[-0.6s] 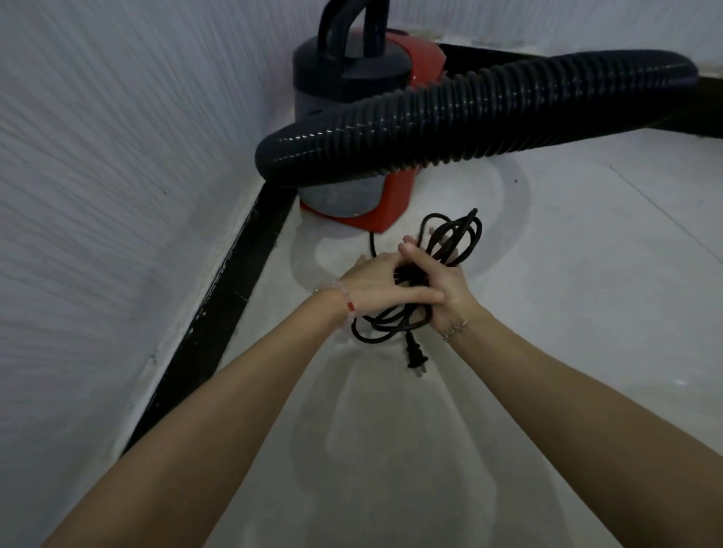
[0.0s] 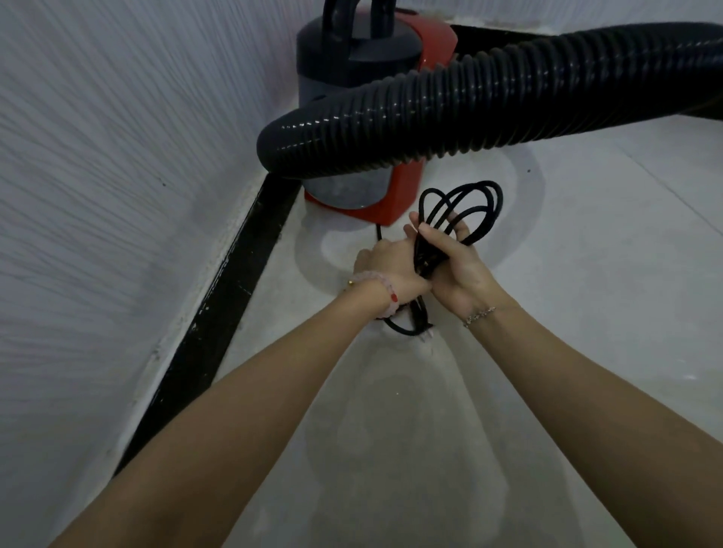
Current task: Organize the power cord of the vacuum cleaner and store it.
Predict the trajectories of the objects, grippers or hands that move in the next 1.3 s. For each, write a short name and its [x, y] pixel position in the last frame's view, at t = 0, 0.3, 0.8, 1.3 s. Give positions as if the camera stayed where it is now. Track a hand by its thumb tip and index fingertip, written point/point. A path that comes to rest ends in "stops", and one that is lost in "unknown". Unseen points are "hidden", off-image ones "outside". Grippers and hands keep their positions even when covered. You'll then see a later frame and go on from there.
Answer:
bundled black power cord: [429, 255] [410, 240] [399, 284] [377, 277]
left hand: [430, 274]/[425, 250] [379, 235]/[380, 245] [377, 294]/[377, 292] [349, 292]/[359, 262]
right hand: [416, 228]/[431, 208] [406, 233]/[402, 232] [446, 286]/[470, 238] [418, 286]/[405, 270]

